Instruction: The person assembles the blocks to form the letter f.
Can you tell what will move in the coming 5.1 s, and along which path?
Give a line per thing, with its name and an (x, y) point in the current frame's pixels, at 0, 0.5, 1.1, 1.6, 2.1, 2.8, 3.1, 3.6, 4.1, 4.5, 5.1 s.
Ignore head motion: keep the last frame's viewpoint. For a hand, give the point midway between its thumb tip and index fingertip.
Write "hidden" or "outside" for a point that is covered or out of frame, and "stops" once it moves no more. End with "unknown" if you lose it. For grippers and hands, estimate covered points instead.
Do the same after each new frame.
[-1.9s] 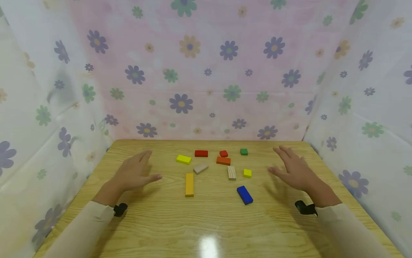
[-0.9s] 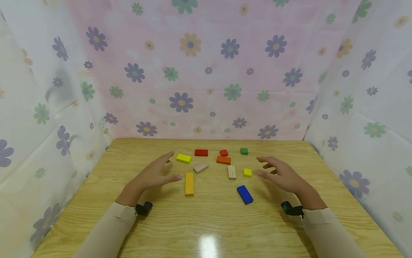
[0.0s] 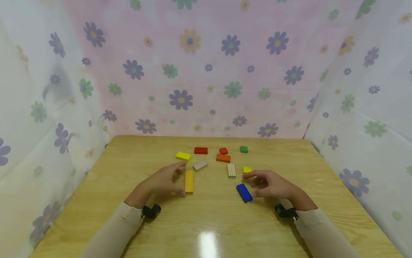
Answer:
long orange-yellow block: (189, 181) (189, 181) (189, 182) (189, 183) (189, 183) (192, 185) (194, 187) (195, 188) (196, 189) (198, 190) (203, 192)
blue block: (244, 193) (244, 193) (244, 193) (244, 194) (241, 194) (236, 197) (233, 199) (229, 201) (226, 204) (224, 205) (219, 211)
left hand: (191, 178) (191, 181) (192, 182) (192, 184) (192, 184) (195, 186) (196, 188) (198, 189) (199, 190) (201, 191) (205, 191)
right hand: (253, 186) (251, 190) (250, 192) (250, 193) (247, 194) (242, 196) (239, 199) (235, 202) (232, 205) (229, 205) (224, 210)

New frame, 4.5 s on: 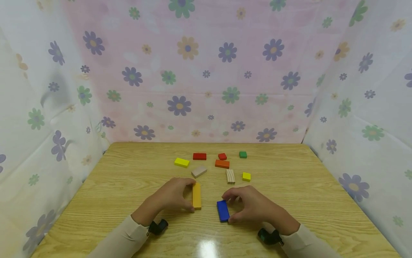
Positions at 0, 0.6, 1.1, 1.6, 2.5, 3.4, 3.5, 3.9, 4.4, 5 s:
long orange-yellow block: (197, 196) (202, 197) (204, 198) (205, 199) stops
blue block: (223, 211) (218, 218) (215, 222) (214, 225) (211, 226) stops
left hand: (200, 196) (203, 197) (206, 198) stops
right hand: (229, 211) (223, 216) (221, 222) (220, 225) (217, 229) stops

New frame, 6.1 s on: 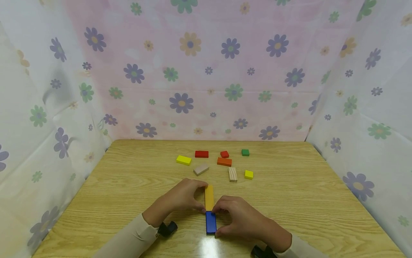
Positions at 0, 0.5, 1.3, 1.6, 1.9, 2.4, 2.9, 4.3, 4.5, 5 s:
right hand: (216, 225) (217, 225) (217, 225) (217, 225) (217, 225) (217, 225) (218, 225) (216, 224) (216, 223) (223, 206)

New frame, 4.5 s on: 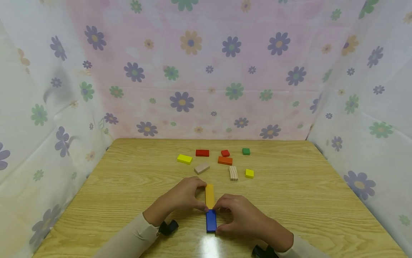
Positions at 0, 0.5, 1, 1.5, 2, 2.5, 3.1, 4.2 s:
right hand: (217, 222) (224, 205) (228, 182) (232, 170) (236, 166) (238, 170) (238, 174) (235, 174)

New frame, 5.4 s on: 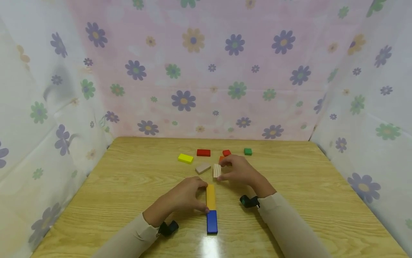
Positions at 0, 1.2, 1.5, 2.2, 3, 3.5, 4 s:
striped natural wood block: (217, 171) (213, 174) (212, 175) stops
right hand: (221, 174) (217, 176) (216, 175) stops

